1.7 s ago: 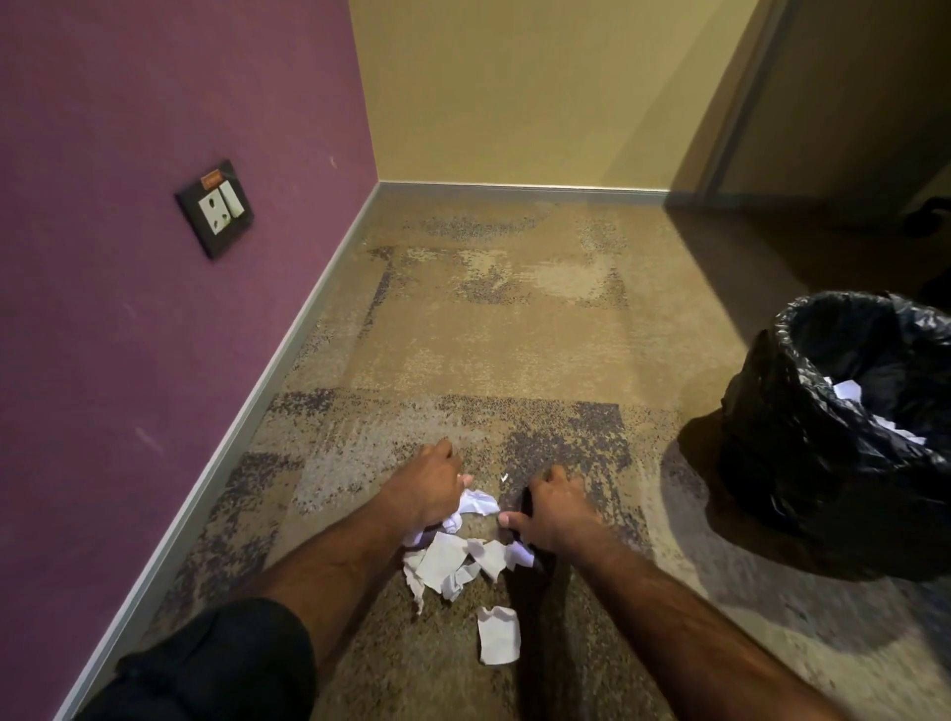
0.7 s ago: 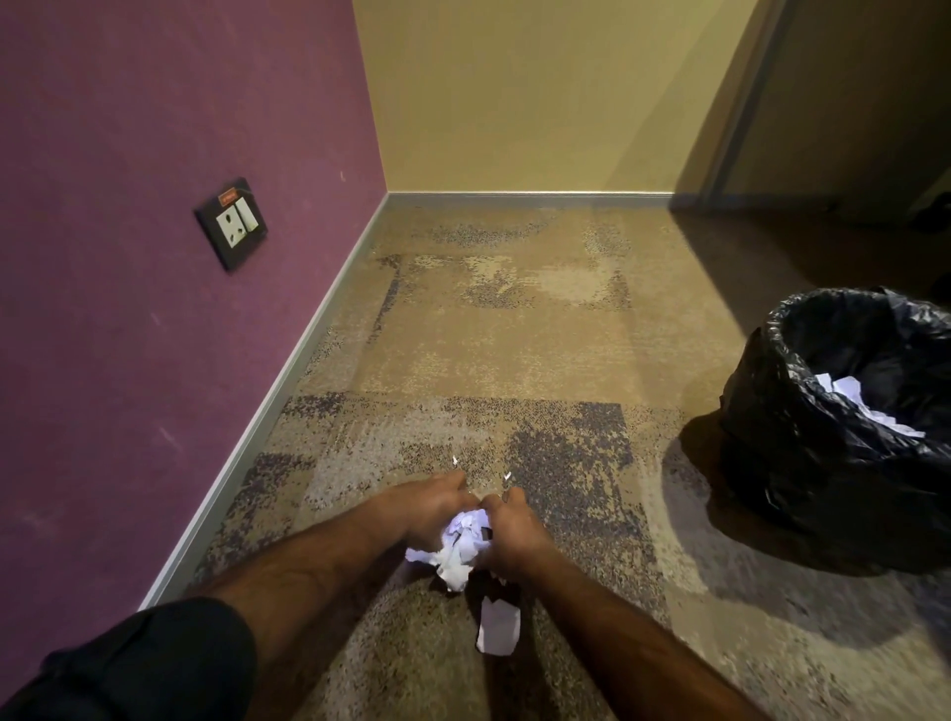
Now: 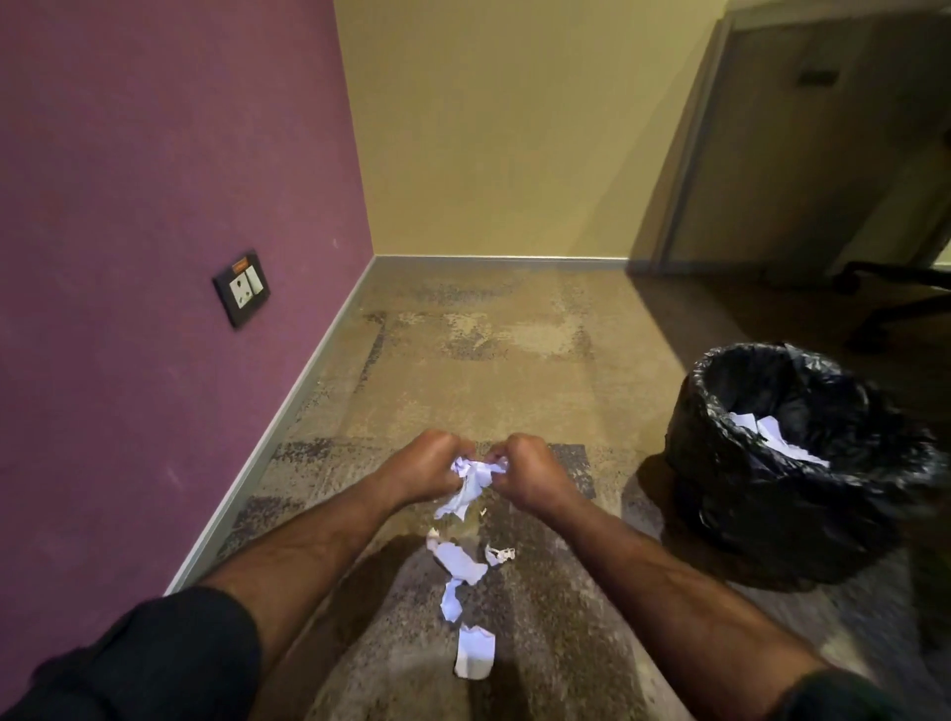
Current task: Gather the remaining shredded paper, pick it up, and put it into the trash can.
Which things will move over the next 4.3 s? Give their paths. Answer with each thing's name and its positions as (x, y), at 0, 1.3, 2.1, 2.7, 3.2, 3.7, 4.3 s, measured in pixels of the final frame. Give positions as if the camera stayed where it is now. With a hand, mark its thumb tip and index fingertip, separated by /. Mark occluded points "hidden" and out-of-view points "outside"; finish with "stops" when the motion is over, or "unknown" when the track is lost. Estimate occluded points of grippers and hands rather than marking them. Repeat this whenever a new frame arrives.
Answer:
large bunch of shredded white paper: (473, 480) (794, 433) hidden hidden hidden hidden hidden
small bunch of white paper scraps: (464, 583) (464, 583) (464, 583) (464, 583) (464, 583) (457, 602) (471, 627)
left hand: (475, 473)/(467, 480) (792, 358)/(810, 311) (591, 350)/(582, 277) (466, 444)/(455, 378) (464, 518)/(451, 467) (482, 547)/(494, 502) (459, 524)/(459, 483)
right hand: (491, 474)/(490, 470) (859, 356)/(856, 321) (640, 335)/(688, 285) (523, 446)/(559, 396) (483, 567)/(516, 518) (443, 607)/(463, 540) (458, 634)/(465, 594)

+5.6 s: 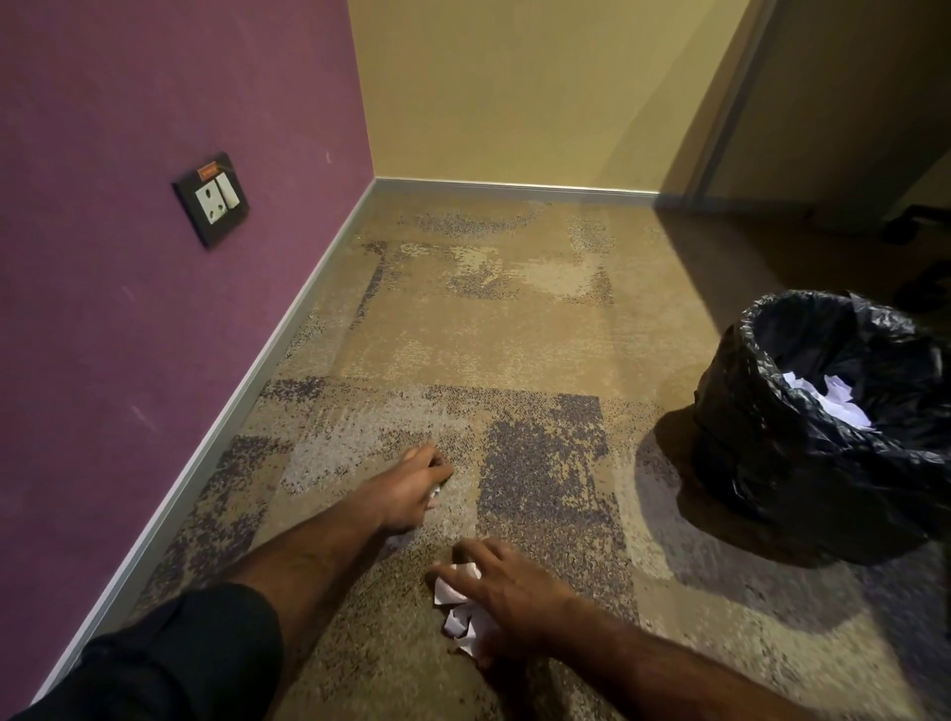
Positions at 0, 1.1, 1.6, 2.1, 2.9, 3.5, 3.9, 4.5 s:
small bunch of white paper scraps: (462, 604) (474, 568) (517, 534) (566, 443) (916, 303) (910, 412) hidden hidden
tiny white paper bits: (434, 494) (420, 468) (454, 547) (583, 471) (885, 296) outside hidden hidden
left hand: (430, 498)/(455, 466) (410, 468)/(423, 471) (450, 523)/(453, 536) (451, 545)/(458, 545) (832, 297)/(841, 307) (932, 283)/(920, 279) (915, 292)/(931, 278) (768, 294)/(762, 217)
right hand: (477, 654)/(435, 565) (483, 563)/(476, 554) (544, 531)/(527, 526) (588, 438)/(577, 436) (944, 313)/(918, 300) outside outside (829, 268)/(885, 241)

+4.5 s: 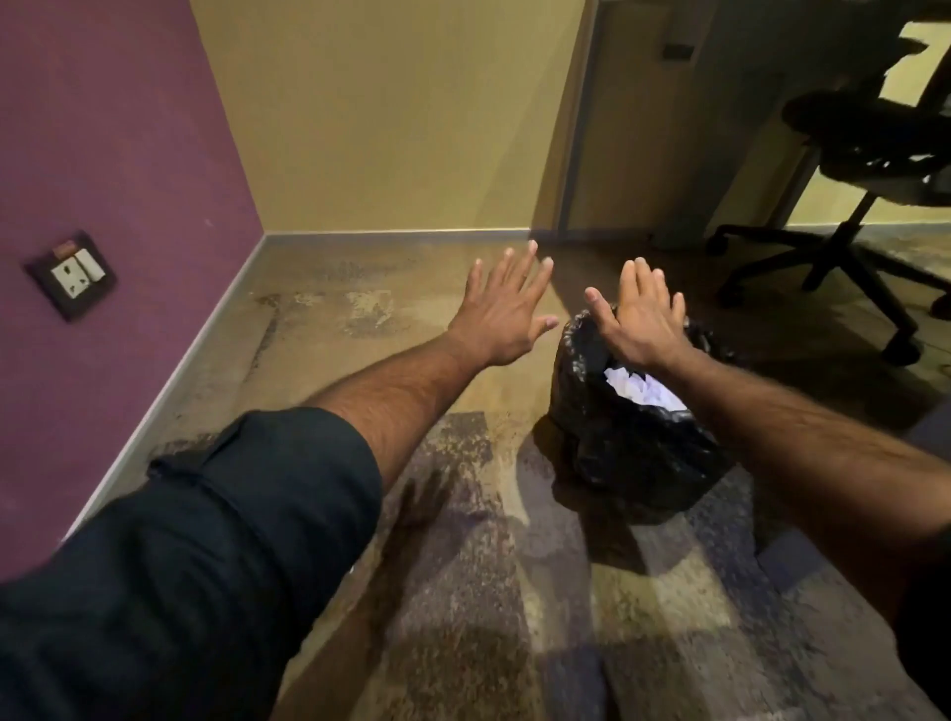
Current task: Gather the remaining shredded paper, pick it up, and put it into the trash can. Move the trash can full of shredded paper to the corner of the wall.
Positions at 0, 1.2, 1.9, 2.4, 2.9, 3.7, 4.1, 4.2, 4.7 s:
trash can with black liner: (639, 416) (639, 416) (639, 416) (639, 416) (646, 410) (499, 273) (358, 157) (321, 122) (281, 101)
left hand: (555, 315)/(544, 258) (353, 578)/(341, 574) (371, 426)/(375, 428) (540, 331)/(535, 332) (579, 339)/(559, 329) (410, 213)/(410, 225) (235, 93)/(235, 110) (203, 62)/(200, 81) (194, 54)/(190, 72)
right hand: (591, 292)/(633, 268) (407, 482)/(438, 437) (448, 393)/(482, 350) (590, 291)/(630, 263) (695, 352)/(725, 332) (573, 224)/(569, 222) (422, 60)/(445, 77) (382, 28)/(420, 59) (318, 67)/(331, 77)

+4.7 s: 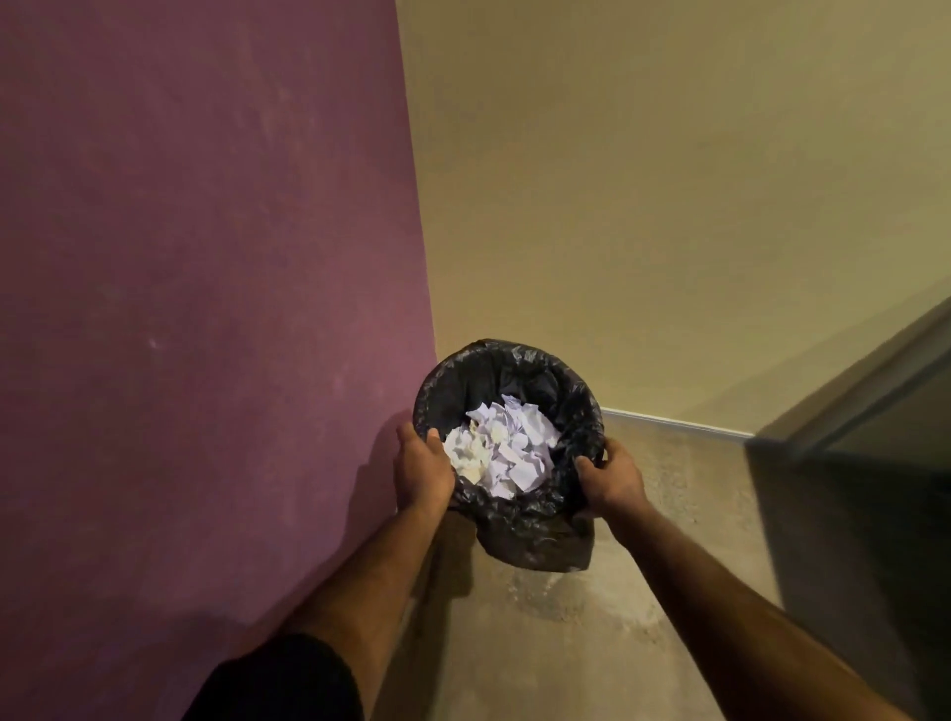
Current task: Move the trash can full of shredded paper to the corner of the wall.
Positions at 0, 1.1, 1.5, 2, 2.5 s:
trash can with black liner: (513, 449) (480, 437) (481, 438) (477, 417) (474, 410)
left hand: (429, 428)/(420, 429) (431, 433)/(423, 430) (438, 436)/(423, 434) (446, 418)/(429, 411) (442, 407)/(416, 400)
right hand: (576, 458)/(585, 444) (520, 440)/(529, 431) (517, 433)/(532, 431) (507, 418)/(519, 415) (503, 398)/(527, 408)

